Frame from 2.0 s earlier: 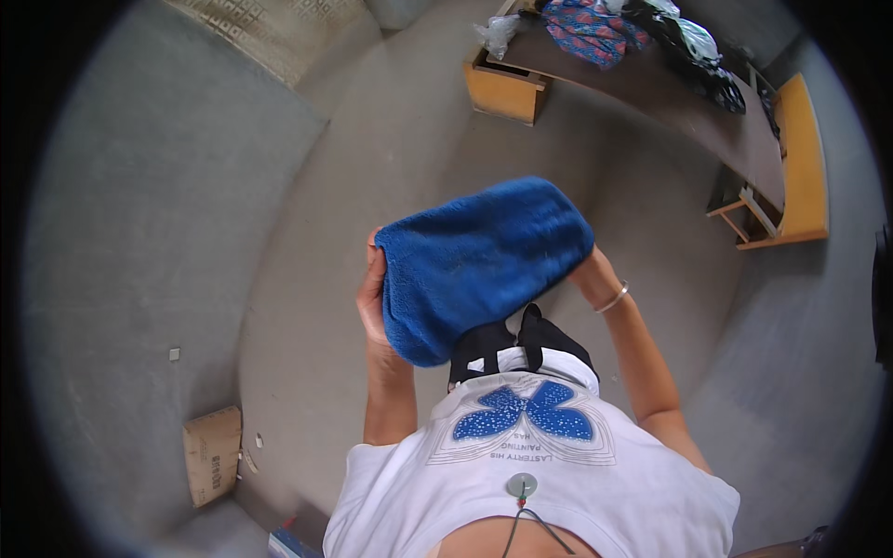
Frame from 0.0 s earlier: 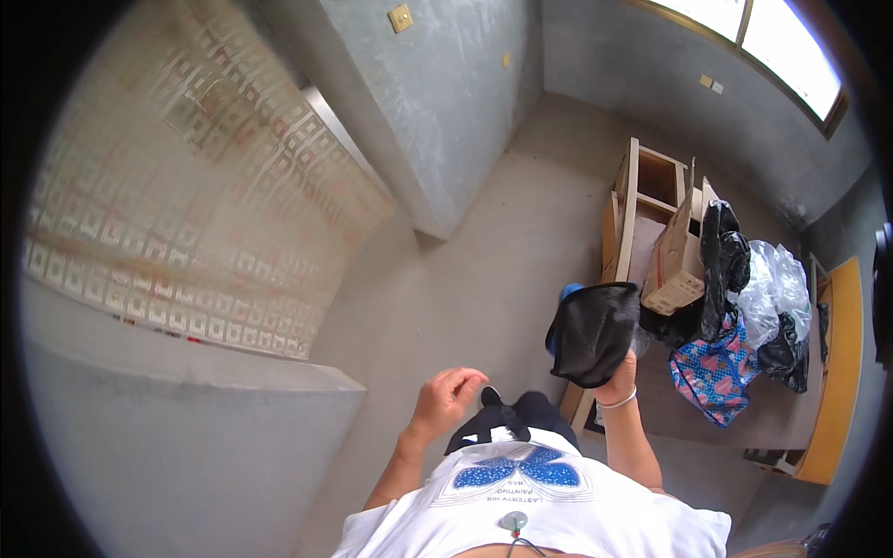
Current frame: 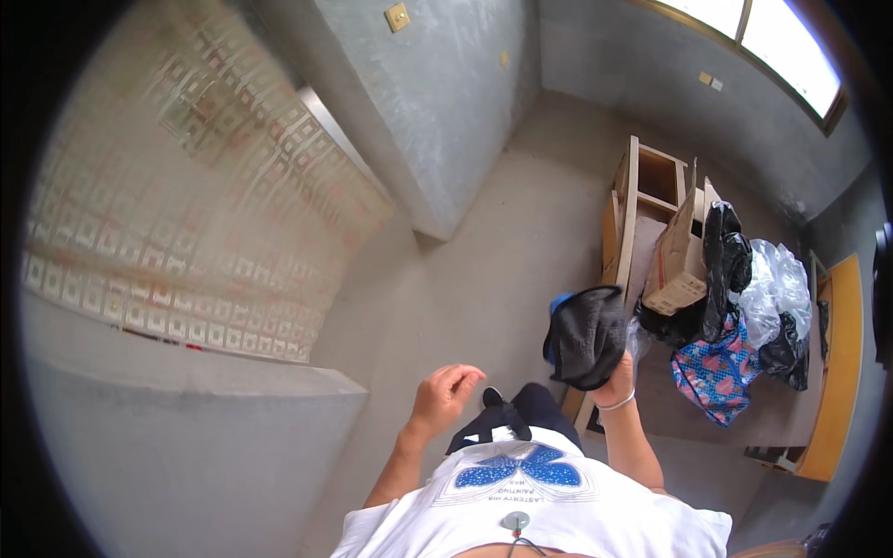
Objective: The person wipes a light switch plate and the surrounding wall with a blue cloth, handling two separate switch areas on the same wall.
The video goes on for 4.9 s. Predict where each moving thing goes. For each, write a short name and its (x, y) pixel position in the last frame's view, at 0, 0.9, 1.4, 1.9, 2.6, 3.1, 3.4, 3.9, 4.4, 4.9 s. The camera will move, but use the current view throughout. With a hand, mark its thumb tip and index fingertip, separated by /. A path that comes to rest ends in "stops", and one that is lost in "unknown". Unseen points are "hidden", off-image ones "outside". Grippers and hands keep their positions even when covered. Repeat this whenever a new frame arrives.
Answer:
blue and dark gray cloth: (586, 336) (552, 122) (489, 58) (384, 23) (387, 27) (399, 17) (391, 24) (420, 18) (412, 24) (405, 32)
left hand: (477, 377)/(480, 378) (412, 106)/(414, 105) (348, 46)/(323, 47) (342, 44)/(323, 42) stops
right hand: (614, 338)/(593, 323) (575, 115)/(553, 113) (504, 53)/(487, 55) (392, 30)/(383, 21) (394, 25)/(386, 22) (406, 15)/(398, 10) (399, 21)/(391, 15) (425, 13)/(420, 9) (421, 16)/(412, 9) (409, 35)/(405, 24)

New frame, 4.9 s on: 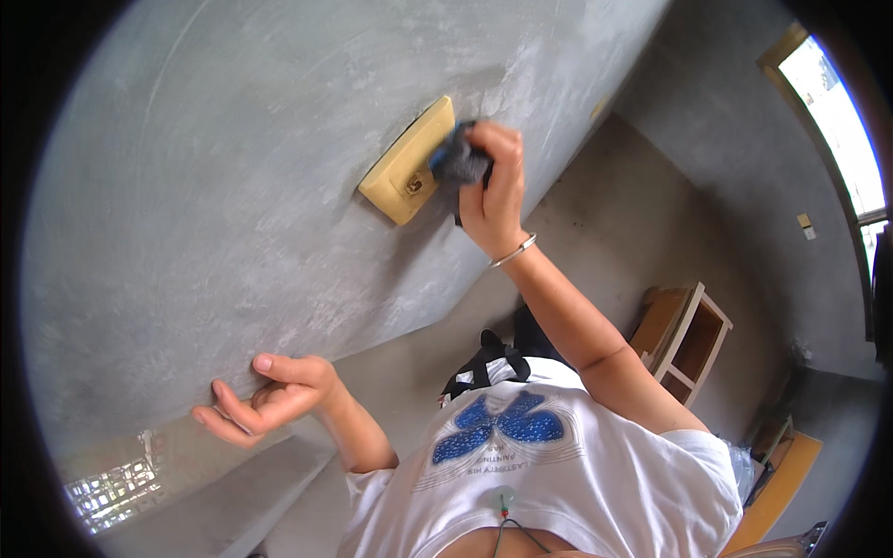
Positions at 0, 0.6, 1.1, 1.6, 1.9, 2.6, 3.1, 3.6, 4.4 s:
blue and dark gray cloth: (460, 160) (463, 189) (462, 129) (419, 173) (480, 174) (386, 217) (361, 227) (371, 237) (406, 219)
right hand: (468, 163)/(466, 135) (481, 165)/(471, 143) (480, 119)/(465, 100) (435, 180)/(437, 175) (540, 125)/(544, 94) (385, 254)/(387, 209) (382, 234)/(370, 220) (392, 237)/(379, 222) (403, 244)/(377, 228)

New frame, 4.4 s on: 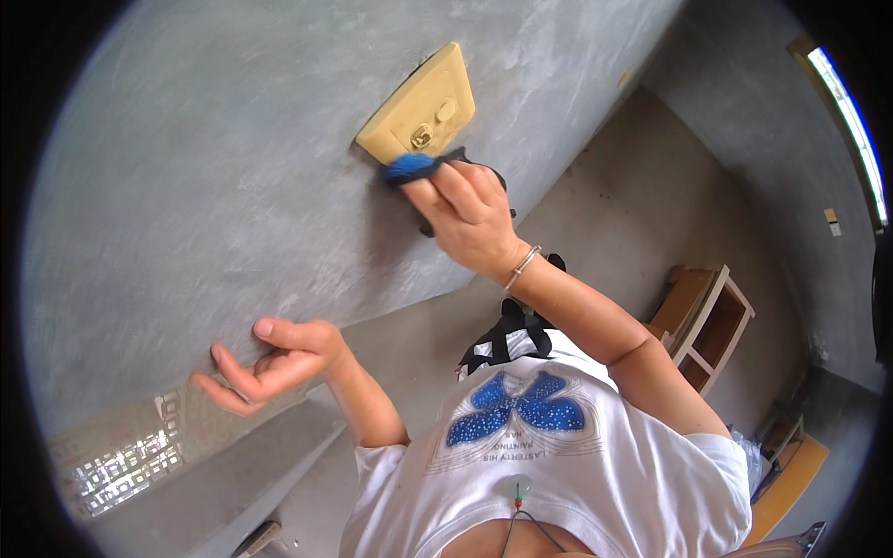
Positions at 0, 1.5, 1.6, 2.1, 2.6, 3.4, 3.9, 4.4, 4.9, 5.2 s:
blue and dark gray cloth: (426, 173) (395, 145) (416, 162) (447, 118) (404, 164) (470, 178) (462, 116) (469, 115) (474, 155) (459, 143)
left hand: (254, 323)/(209, 347) (257, 317)/(211, 342) (259, 317)/(213, 341) (259, 315)/(212, 340) (257, 316)/(210, 340) (239, 322)/(190, 359) (201, 303)/(139, 337) (211, 303)/(147, 339) stops
right hand: (423, 199)/(396, 181) (411, 179)/(383, 151) (426, 196)/(400, 162) (449, 152)/(461, 83) (418, 199)/(412, 132) (482, 203)/(475, 163) (460, 129)/(465, 96) (470, 129)/(469, 102) (477, 160)/(474, 141) (444, 134)/(463, 95)

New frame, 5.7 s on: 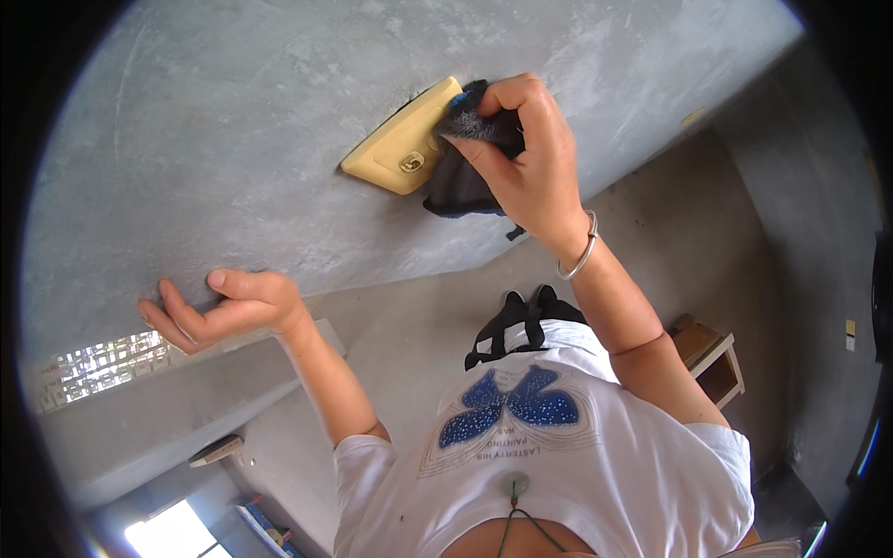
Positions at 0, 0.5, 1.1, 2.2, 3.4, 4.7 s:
blue and dark gray cloth: (470, 151) (515, 160) (449, 176) (443, 178) (408, 188) (389, 209)
left hand: (211, 271)/(161, 280) (213, 265)/(160, 275) (199, 270)/(148, 280) (224, 279)/(180, 280) (230, 274)/(193, 273) (228, 291)/(196, 288)
right hand: (452, 143)/(483, 117) (512, 158)/(528, 134) (457, 170)/(462, 151) (437, 198)/(438, 170) (403, 218)/(416, 173) (381, 236)/(404, 192)

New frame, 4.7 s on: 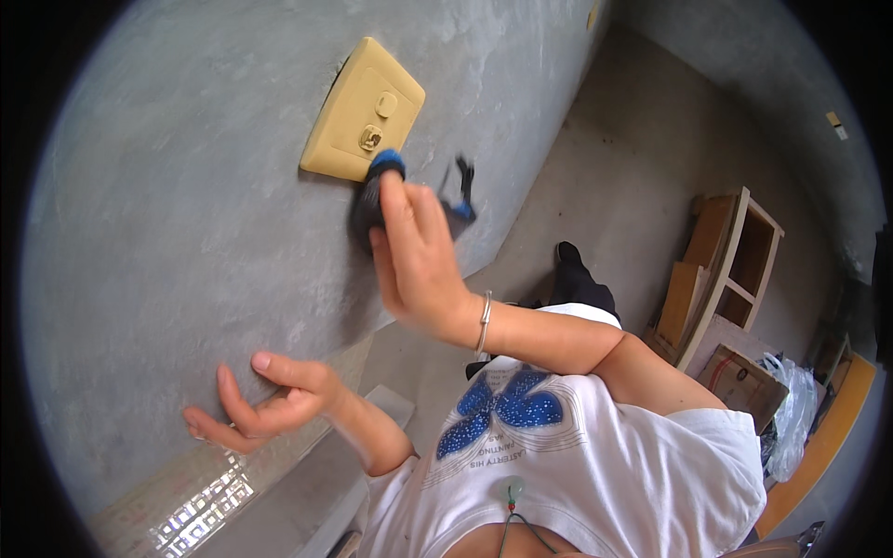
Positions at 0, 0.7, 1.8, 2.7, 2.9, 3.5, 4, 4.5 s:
blue and dark gray cloth: (380, 193) (385, 238) (390, 181) (397, 187) (424, 177) (427, 177) (448, 207) (445, 231)
left hand: (249, 353)/(214, 366) (247, 358)/(212, 371) (249, 367)/(216, 379) (259, 337)/(234, 341) (348, 225)/(304, 215) (357, 170)/(341, 164) (388, 199)/(356, 189) (360, 226)/(314, 245)
right hand: (385, 229)/(386, 164) (401, 242)/(386, 192) (406, 194)/(378, 156) (410, 182)/(392, 138) (428, 182)/(418, 143) (433, 163)/(431, 145) (452, 200)/(430, 177) (456, 238)/(431, 204)

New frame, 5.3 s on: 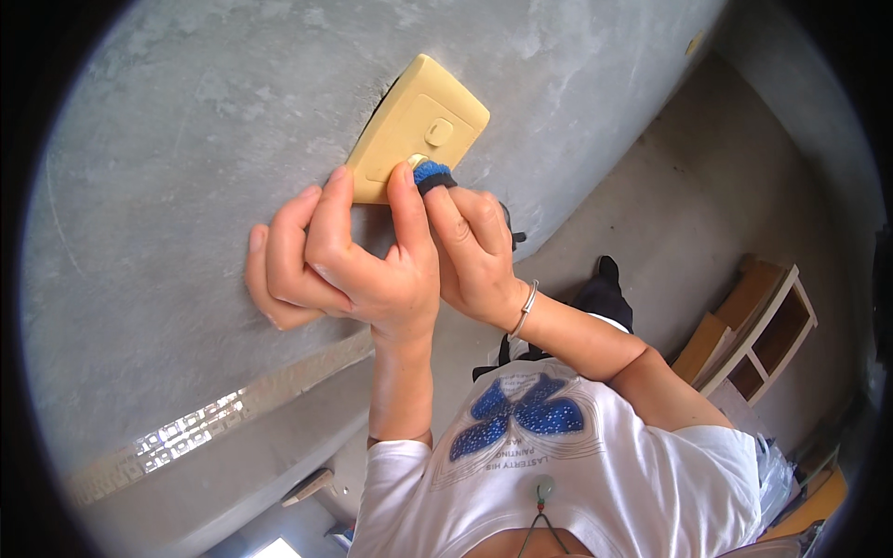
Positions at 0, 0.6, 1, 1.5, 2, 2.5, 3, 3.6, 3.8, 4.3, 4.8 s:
blue and dark gray cloth: (437, 181) (431, 182) (428, 166) (433, 185) (433, 170) (427, 175) (445, 186) (432, 170) (429, 174) (447, 190) (421, 164)
left hand: (395, 162)/(339, 178) (391, 159)/(338, 176) (392, 159)/(335, 176) (388, 162)/(332, 176) (384, 162)/(332, 177) (384, 164)/(328, 177) (376, 178)/(334, 181) (380, 217)/(385, 174) (362, 246)/(362, 206) (316, 230)/(303, 212) (330, 222)/(316, 210)
right hand: (426, 232)/(419, 190) (423, 225)/(416, 184) (429, 216)/(415, 178) (437, 221)/(414, 190) (446, 207)/(421, 176) (440, 211)/(410, 186) (465, 216)/(432, 192) (442, 201)/(408, 182) (445, 203)/(413, 184) (466, 211)/(429, 197) (442, 192)/(412, 184)

